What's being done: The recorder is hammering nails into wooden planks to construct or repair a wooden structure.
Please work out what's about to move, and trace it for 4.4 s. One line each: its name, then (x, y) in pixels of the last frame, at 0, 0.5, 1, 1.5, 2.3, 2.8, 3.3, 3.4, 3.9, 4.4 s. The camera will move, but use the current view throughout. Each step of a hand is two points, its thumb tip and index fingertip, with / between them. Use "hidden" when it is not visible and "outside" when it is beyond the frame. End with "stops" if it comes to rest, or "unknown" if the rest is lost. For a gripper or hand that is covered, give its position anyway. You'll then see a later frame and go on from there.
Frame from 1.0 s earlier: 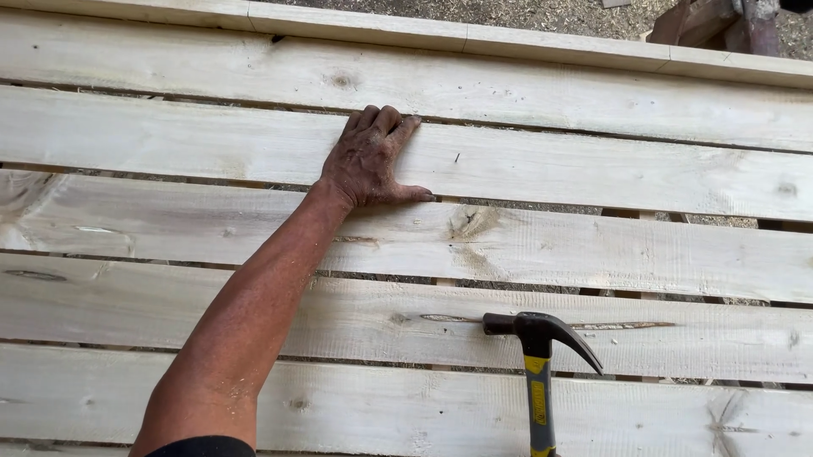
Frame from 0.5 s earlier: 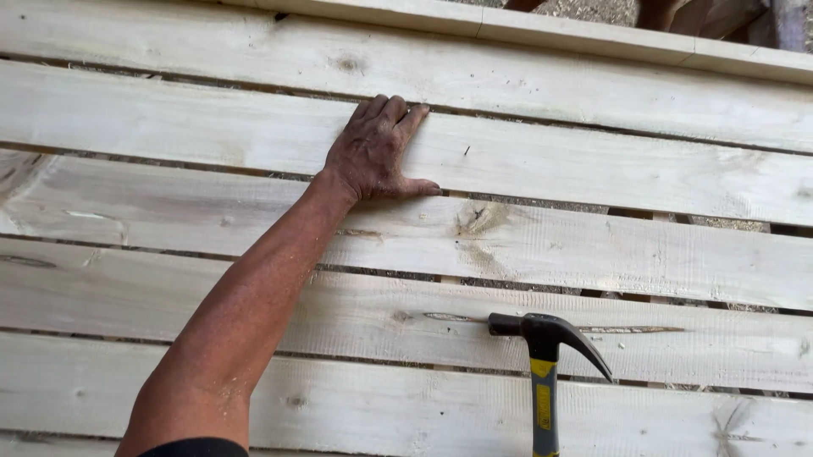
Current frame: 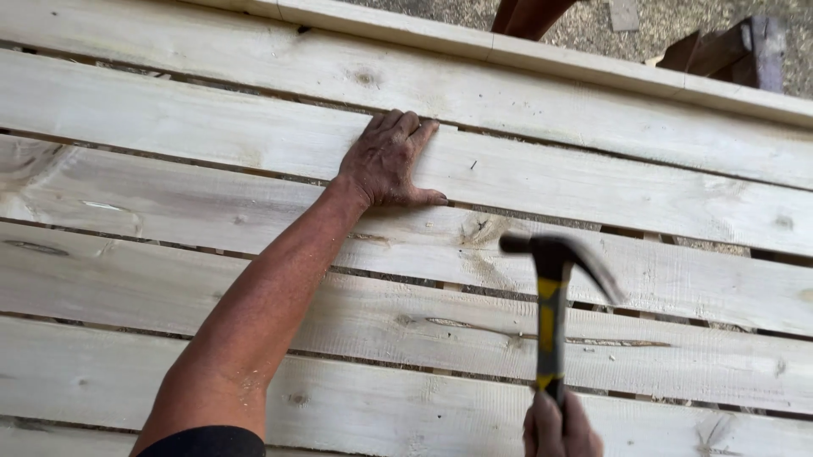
claw hammer with yellow and gray handle: (550, 328) (665, 225) (539, 240) (539, 230) (511, 210) (534, 201) outside outside outside outside
small metal nail: (473, 165) (473, 165) (473, 165) (473, 165) (473, 165) (473, 165) (473, 165) (473, 165) (395, 150) hidden
left hand: (441, 208)/(426, 121) (434, 216)/(422, 130) (438, 215)/(424, 128) (436, 210)/(421, 126) (439, 208)/(424, 122) (441, 208)/(428, 124) (305, 133)/(351, 125) (306, 169)/(335, 160) (380, 146)/(372, 142) (262, 359)/(264, 331)
right hand: (545, 398)/(533, 398) (620, 312)/(601, 302) (541, 305)/(542, 315) (536, 300)/(539, 307) (536, 261)/(541, 269) (533, 284)/(544, 299) unknown

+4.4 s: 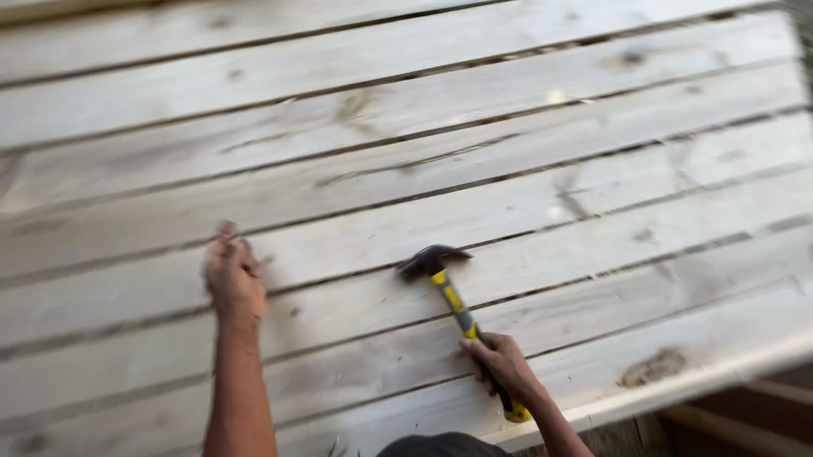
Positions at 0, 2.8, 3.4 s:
claw hammer with yellow and gray handle: (457, 308) (170, 322) (112, 320)
left hand: (238, 245)/(234, 229) outside outside
right hand: (463, 343)/(468, 362) (155, 384)/(190, 375) (133, 374)/(175, 350)

